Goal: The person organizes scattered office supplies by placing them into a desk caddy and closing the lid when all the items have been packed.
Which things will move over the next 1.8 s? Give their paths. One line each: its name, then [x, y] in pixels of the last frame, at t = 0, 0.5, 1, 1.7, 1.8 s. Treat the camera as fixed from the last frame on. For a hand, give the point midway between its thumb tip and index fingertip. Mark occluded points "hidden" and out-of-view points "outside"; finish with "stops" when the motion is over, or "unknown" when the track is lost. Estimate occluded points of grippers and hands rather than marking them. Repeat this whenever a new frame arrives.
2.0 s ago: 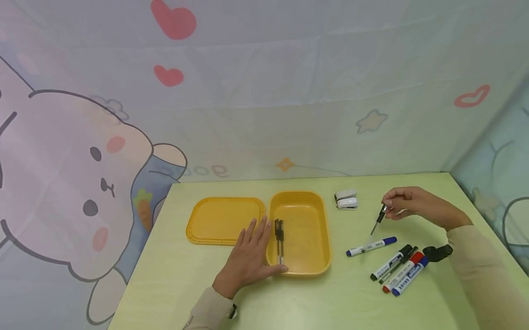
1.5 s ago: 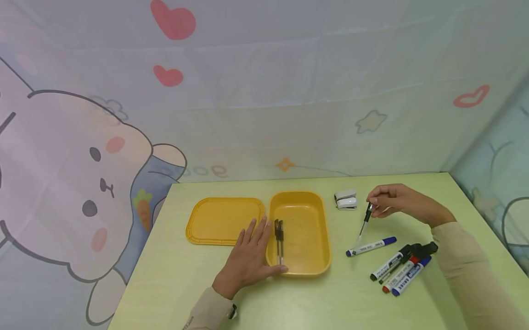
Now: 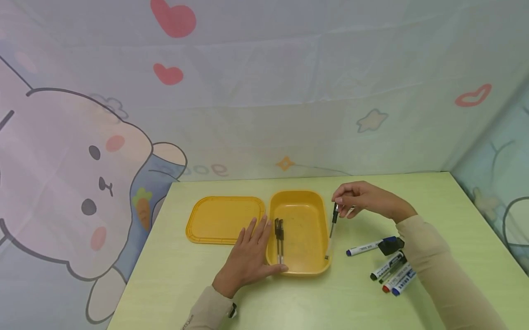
black gel pen with clear barrel: [331, 230] [321, 233] [308, 237] [298, 243] [295, 245]
right hand: [329, 199] [319, 200] [307, 205] [297, 212] [295, 214]

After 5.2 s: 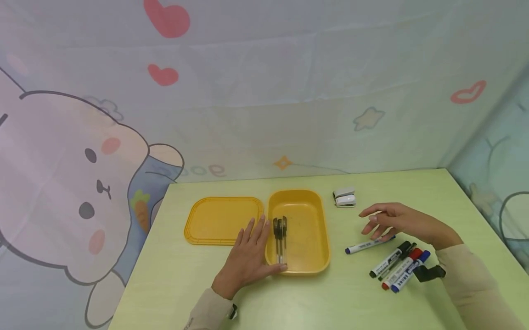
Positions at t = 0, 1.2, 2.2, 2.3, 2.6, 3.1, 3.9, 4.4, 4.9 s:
white marker with black cap: [390, 259] [390, 259] [388, 257] [388, 257] [388, 257] [388, 257] [387, 257] [387, 256] [383, 251]
right hand: [358, 213] [403, 232] [399, 228] [398, 228] [398, 228] [404, 230] [404, 231] [408, 235] [411, 235]

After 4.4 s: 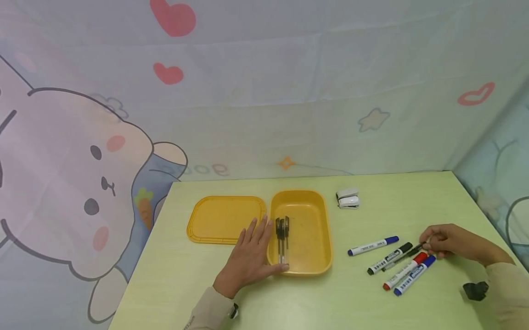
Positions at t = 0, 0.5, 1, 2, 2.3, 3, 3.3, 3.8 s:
black gel pen with clear barrel: [403, 257] [401, 254] [402, 249] [393, 241] [387, 237] [369, 232] [362, 231] [350, 231]
right hand: [412, 238] [415, 238] [415, 231] [402, 218] [393, 213] [375, 207] [368, 205] [355, 202]

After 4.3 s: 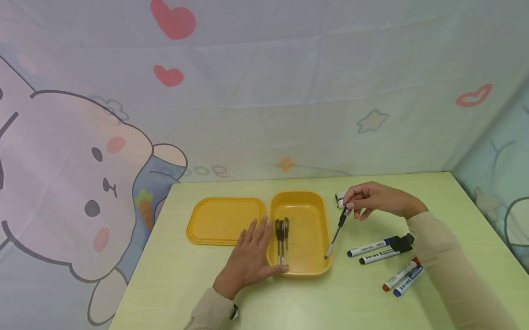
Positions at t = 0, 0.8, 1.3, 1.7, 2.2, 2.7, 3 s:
black gel pen with clear barrel: [336, 233] [313, 241] [306, 244] [300, 246] [293, 246] stops
right hand: [340, 203] [316, 210] [307, 213] [300, 215] [294, 215] [293, 215] unknown

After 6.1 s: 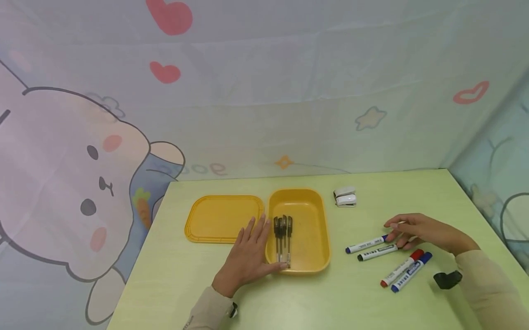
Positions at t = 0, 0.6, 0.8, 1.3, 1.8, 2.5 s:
white marker with blue cap: [370, 243] [371, 243] [371, 242] [369, 242] [366, 232] [365, 229]

